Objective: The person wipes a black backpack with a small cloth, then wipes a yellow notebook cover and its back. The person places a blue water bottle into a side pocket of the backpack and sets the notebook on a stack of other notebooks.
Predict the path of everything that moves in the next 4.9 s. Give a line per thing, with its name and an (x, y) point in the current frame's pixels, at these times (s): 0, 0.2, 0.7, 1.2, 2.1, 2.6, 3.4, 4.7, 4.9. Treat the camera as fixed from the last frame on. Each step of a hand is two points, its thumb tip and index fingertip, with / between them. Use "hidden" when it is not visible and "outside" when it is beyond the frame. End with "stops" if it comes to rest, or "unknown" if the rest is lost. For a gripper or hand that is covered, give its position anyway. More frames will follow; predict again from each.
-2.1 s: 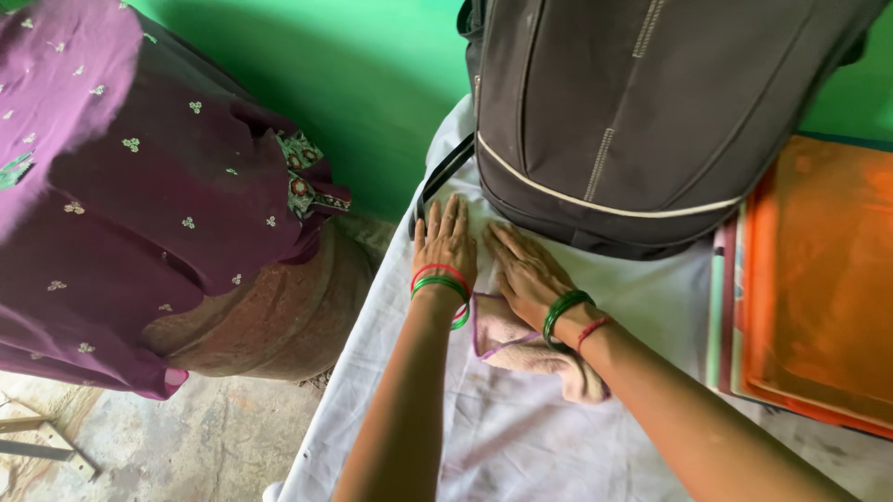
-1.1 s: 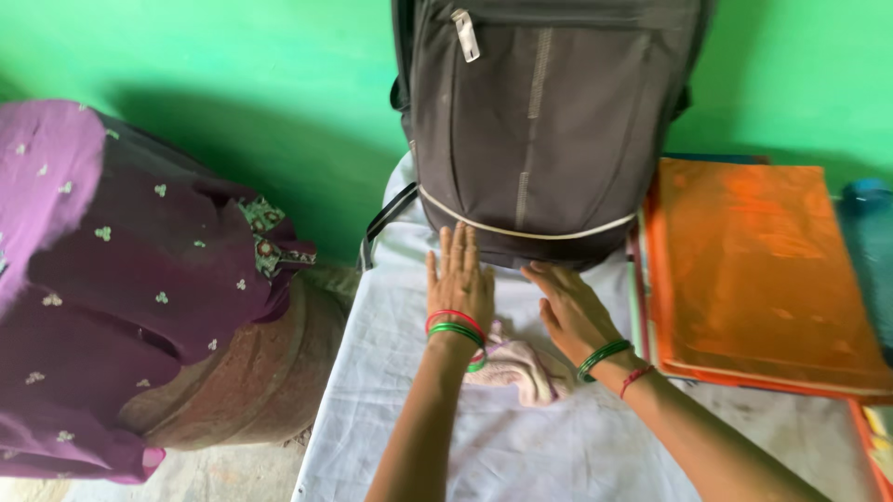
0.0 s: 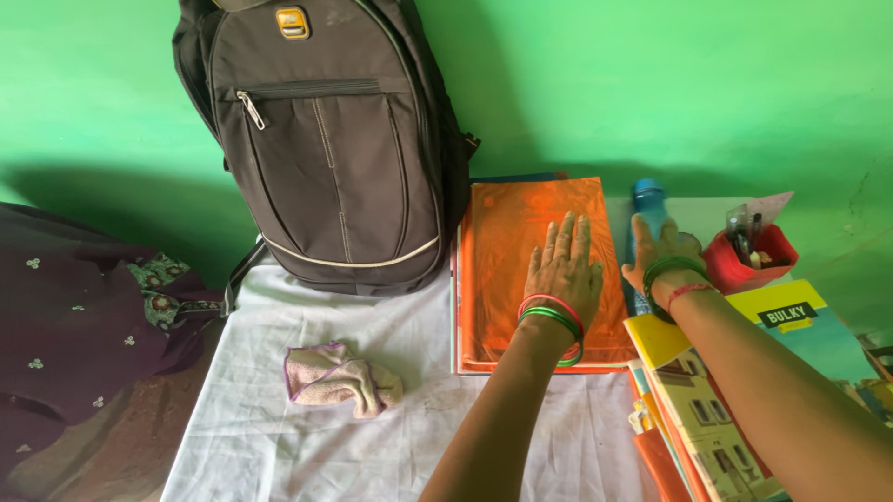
blue water bottle: (647, 237) (643, 249) (564, 197) (512, 123) (513, 28) (444, 69) (472, 53) (438, 107) (438, 107)
left hand: (597, 264)/(578, 217) (592, 266)/(574, 219) (501, 241)/(481, 195) (459, 193)/(452, 140) (438, 186)/(448, 166) (438, 176)/(438, 174) (442, 181)/(444, 179) (426, 155)/(438, 132) (422, 173)/(409, 119)
right hand: (629, 270)/(644, 220) (625, 274)/(663, 210) (553, 233)/(614, 155) (496, 182)/(545, 118) (474, 82)/(528, 45) (449, 125)/(482, 57) (436, 122)/(486, 73) (450, 92)/(427, 41) (472, 146)/(440, 88)

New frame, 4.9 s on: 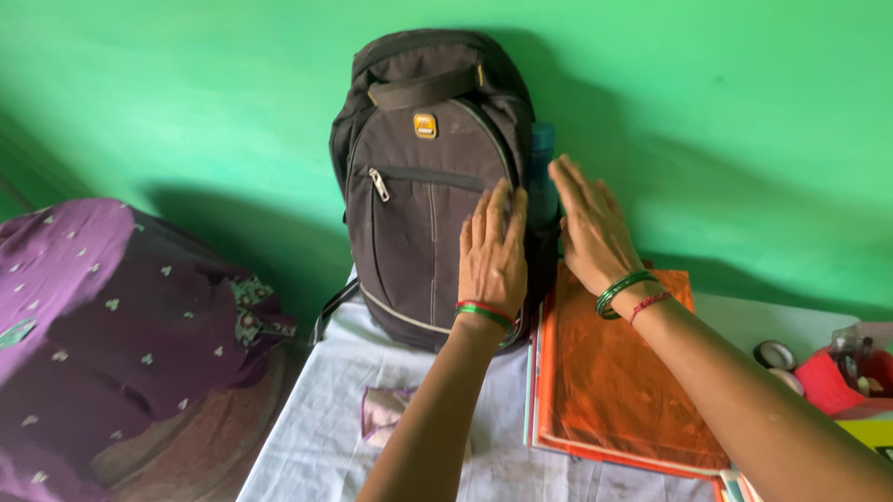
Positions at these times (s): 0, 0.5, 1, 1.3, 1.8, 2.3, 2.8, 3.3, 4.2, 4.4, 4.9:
small pink cloth: (385, 414) (385, 414) (440, 440) (477, 427) (559, 398) (809, 467) outside outside (414, 465) (570, 366) (453, 370)
yellow notebook: (868, 443) (868, 443) (868, 443) (868, 443) (868, 443) outside outside (775, 427) (519, 396) (516, 414) (481, 386)
left hand: (519, 243)/(517, 192) (478, 291)/(487, 236) (416, 384)/(412, 330) (404, 412)/(398, 356) (509, 385)/(510, 335) (724, 441)/(720, 401) (765, 448)/(740, 414) (714, 442)/(707, 399) (426, 409)/(392, 340) (425, 418)/(389, 352) (402, 375)/(364, 314)
right hand: (572, 225)/(552, 167) (558, 291)/(527, 243) (442, 420)/(430, 376) (421, 445)/(422, 427) (574, 383)/(561, 372) (812, 494)/(829, 462) outside outside outside/(429, 483) (561, 392)/(551, 327) (478, 410)/(462, 342)

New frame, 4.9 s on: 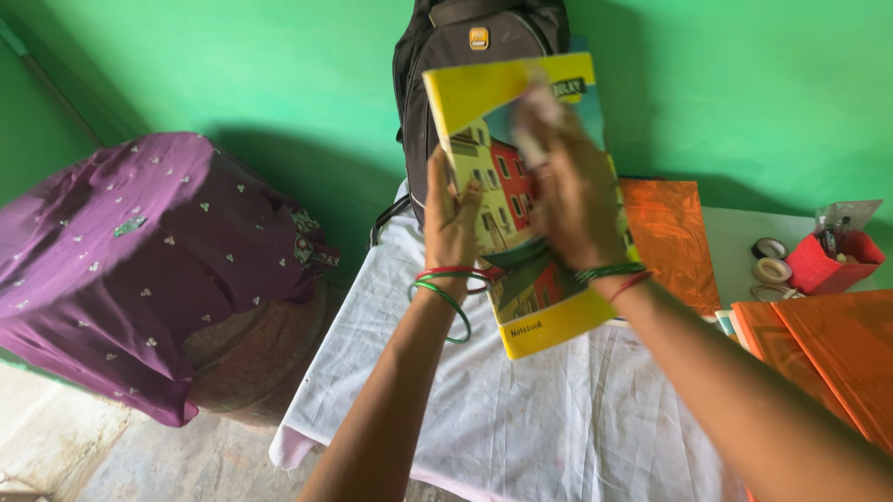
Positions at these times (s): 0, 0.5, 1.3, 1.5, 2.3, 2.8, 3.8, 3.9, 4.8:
small pink cloth: (536, 117) (494, 167) (460, 329) (489, 294) (455, 263) (430, 290) (471, 302) (493, 262) (486, 246)
yellow notebook: (533, 204) (518, 253) (478, 317) (464, 313) (490, 324) stops
left hand: (479, 186)/(455, 139) (470, 228)/(447, 189) (424, 320)/(408, 291) (423, 318)/(409, 290) (417, 304)/(406, 295) (425, 312)/(418, 297) stops
right hand: (546, 161)/(536, 117) (510, 205)/(496, 167) (487, 350)/(474, 324) (505, 323)/(489, 294) (462, 301)/(438, 270) (458, 312)/(434, 283) (492, 325)/(460, 296) (502, 299)/(482, 264) (497, 277)/(484, 251)

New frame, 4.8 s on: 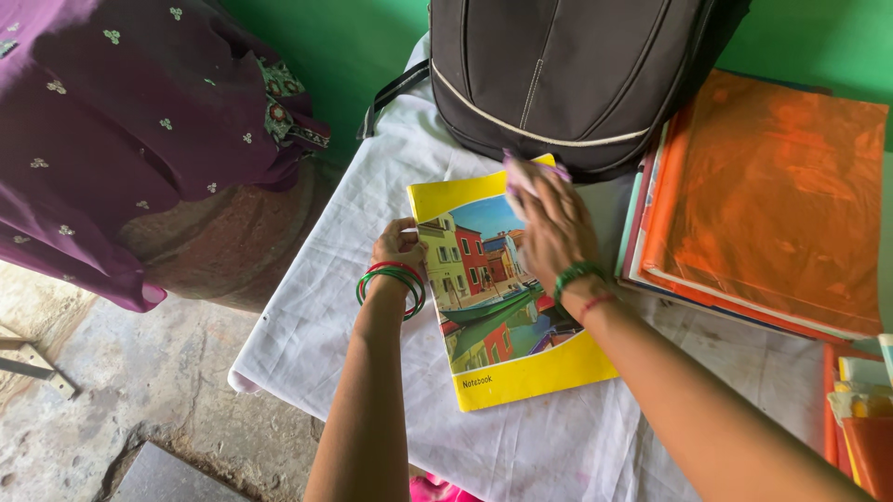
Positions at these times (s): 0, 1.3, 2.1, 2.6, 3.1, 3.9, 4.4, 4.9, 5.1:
small pink cloth: (527, 179) (438, 211) (425, 303) (510, 283) (514, 324) (511, 300) (530, 266) (613, 95) (507, 161)
yellow notebook: (511, 284) (512, 285) (501, 297) (492, 311) (501, 316) (512, 306) (497, 285) (441, 128) (487, 191)
left hand: (422, 248)/(415, 226) (431, 246)/(426, 223) (426, 242)/(425, 214) (423, 287)/(444, 238) (441, 333)/(472, 296) (461, 321)/(482, 300) (460, 290)/(480, 271) (367, 103)/(360, 79) (400, 140)/(388, 126)
right hand: (534, 225)/(522, 185) (446, 245)/(423, 219) (444, 333)/(426, 290) (524, 314)/(509, 277) (497, 339)/(492, 283) (537, 336)/(508, 297) (570, 294)/(538, 265) (656, 144)/(640, 82) (541, 221)/(521, 168)

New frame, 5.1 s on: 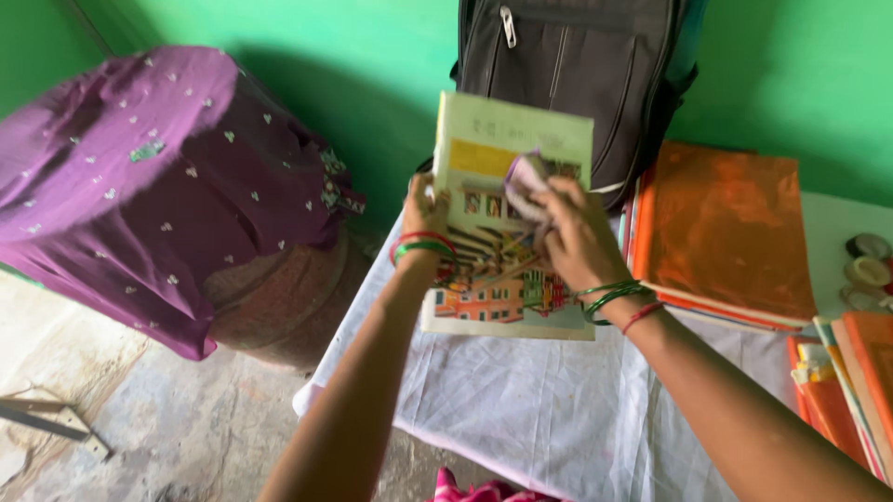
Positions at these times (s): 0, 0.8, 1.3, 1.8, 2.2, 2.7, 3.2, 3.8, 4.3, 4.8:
small pink cloth: (530, 191) (529, 288) (504, 278) (513, 264) (490, 263) (451, 210) (519, 206) (507, 254) (467, 212) (515, 255)
yellow notebook: (511, 220) (500, 293) (497, 285) stops
left hand: (445, 187)/(436, 178) (509, 282)/(488, 280) (476, 294)/(458, 261) (469, 285)/(447, 249) (459, 266)/(442, 232) (453, 269)/(438, 234) (450, 268)/(437, 234) stops
right hand: (555, 230)/(540, 195) (551, 272)/(549, 271) (530, 326)/(513, 291) (513, 302)/(508, 273) (503, 301)/(487, 280) (459, 237)/(440, 213) (517, 237)/(506, 203) (514, 294)/(502, 259) (473, 242)/(460, 211) (511, 295)/(505, 259)

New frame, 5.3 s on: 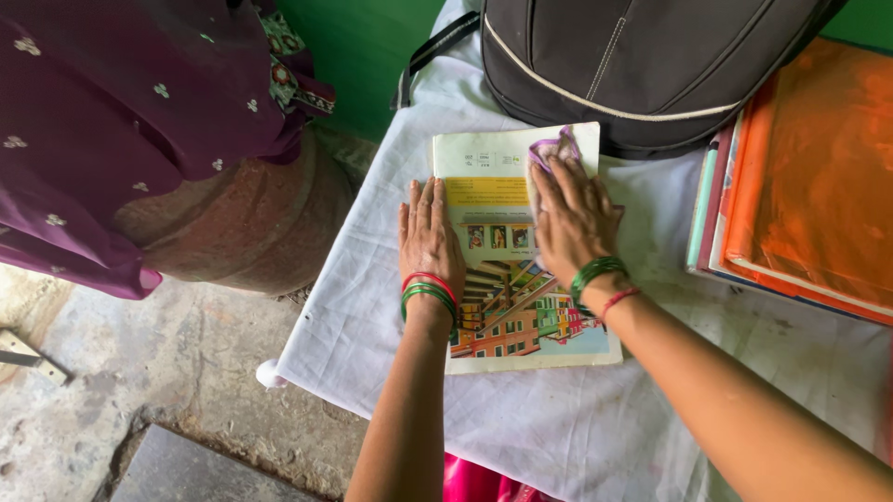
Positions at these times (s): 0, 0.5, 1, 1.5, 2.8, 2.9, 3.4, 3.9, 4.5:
small pink cloth: (554, 156) (458, 129) (458, 210) (537, 197) (453, 285) (456, 267) (452, 156) (542, 149) (473, 258)
yellow notebook: (525, 248) (525, 248) (522, 262) (516, 265) (513, 263) (513, 266) (515, 265) (512, 267) (504, 264)
left hand: (442, 224)/(435, 178) (441, 226)/(435, 180) (432, 206)/(419, 173) (431, 190)/(416, 187) (419, 212)/(422, 205) (421, 212)/(422, 202) (421, 210)/(415, 200) (419, 209)/(415, 198) (412, 209)/(406, 198)
right hand: (542, 212)/(533, 160) (471, 178)/(446, 138) (469, 275)/(447, 233) (543, 251)/(525, 204) (443, 358)/(434, 298) (470, 338)/(451, 271) (462, 210)/(436, 163) (547, 201)/(534, 153) (498, 321)/(467, 265)

